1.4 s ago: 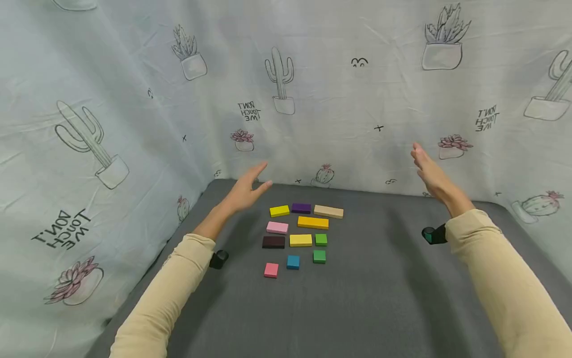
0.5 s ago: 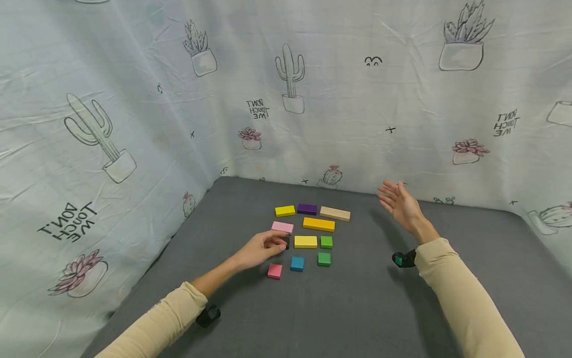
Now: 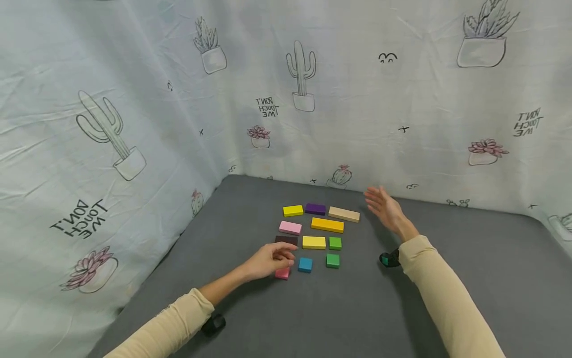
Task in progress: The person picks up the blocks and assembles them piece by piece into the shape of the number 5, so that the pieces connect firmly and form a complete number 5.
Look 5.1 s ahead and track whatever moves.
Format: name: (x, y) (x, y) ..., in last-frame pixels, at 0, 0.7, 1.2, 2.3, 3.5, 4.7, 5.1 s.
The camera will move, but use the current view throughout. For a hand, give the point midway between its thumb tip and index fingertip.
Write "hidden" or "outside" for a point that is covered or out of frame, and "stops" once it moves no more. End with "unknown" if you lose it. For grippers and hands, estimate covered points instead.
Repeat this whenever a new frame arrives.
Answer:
long natural wood block: (344, 214) (344, 214) (343, 214) (358, 213) (385, 224) stops
left hand: (291, 259) (292, 266) (290, 270) stops
right hand: (373, 188) (352, 199) (343, 211) (356, 214) (379, 219) (347, 218) (334, 238)

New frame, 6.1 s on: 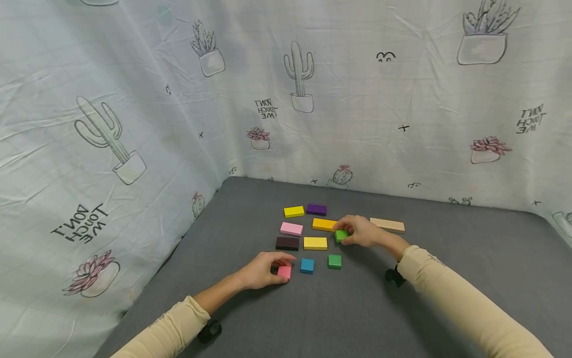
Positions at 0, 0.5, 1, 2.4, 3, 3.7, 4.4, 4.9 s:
small light green square block: (341, 236) (368, 218) (405, 215) (410, 228) stops
right hand: (336, 238) (364, 220) (400, 217) (406, 230) (397, 211) (350, 211) (322, 224) (312, 243)

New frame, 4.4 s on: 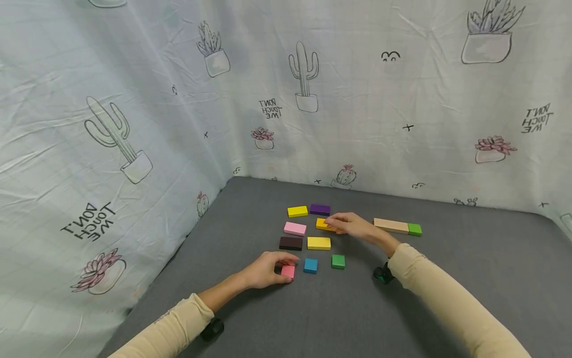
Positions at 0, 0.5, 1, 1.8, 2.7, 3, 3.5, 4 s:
pale yellow rectangular block: (319, 244) (319, 244) (318, 242) (327, 229) (382, 212) (395, 222) (386, 239) (381, 237)
right hand: (326, 224) (316, 242) (313, 245) (322, 231) (380, 209) (394, 220) (388, 238) (384, 239)

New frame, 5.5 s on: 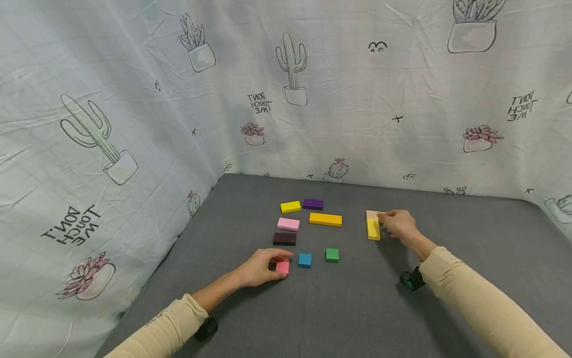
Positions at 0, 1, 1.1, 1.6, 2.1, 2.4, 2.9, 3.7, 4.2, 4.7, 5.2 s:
dark brown rectangular block: (284, 239) (284, 239) (284, 239) (284, 239) (284, 239) (284, 239) (284, 239) (280, 240) (280, 239) (290, 227) (313, 213)
right hand: (382, 217) (342, 206) (334, 207) (307, 214) (288, 219) (282, 222) (278, 224) (277, 240) (277, 243) (287, 231) (309, 216)

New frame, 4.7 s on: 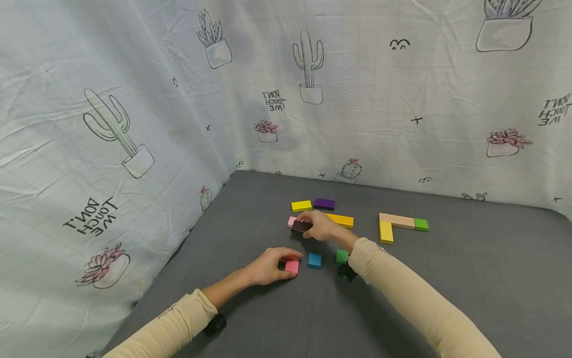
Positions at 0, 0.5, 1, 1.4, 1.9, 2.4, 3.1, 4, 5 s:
dark brown rectangular block: (301, 227) (325, 213) (353, 207) (375, 212) (396, 221) (402, 237) (394, 253) (388, 252) (388, 252)
right hand: (298, 230) (321, 217) (348, 206) (371, 209) (393, 218) (401, 235) (395, 252) (392, 251) (393, 248)

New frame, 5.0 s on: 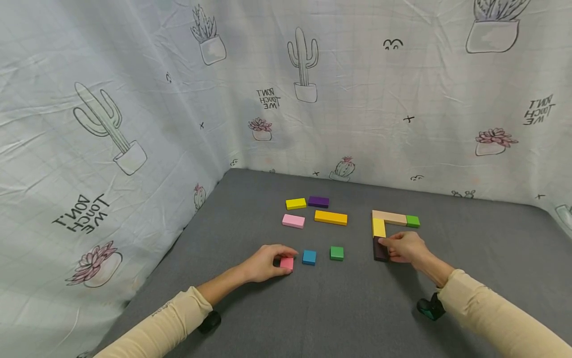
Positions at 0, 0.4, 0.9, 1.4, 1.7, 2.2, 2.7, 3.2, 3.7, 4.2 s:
right hand: (386, 244) (389, 227) (377, 204) (360, 199) (349, 200) (338, 198) (335, 199) (330, 213) (327, 221) (327, 221)

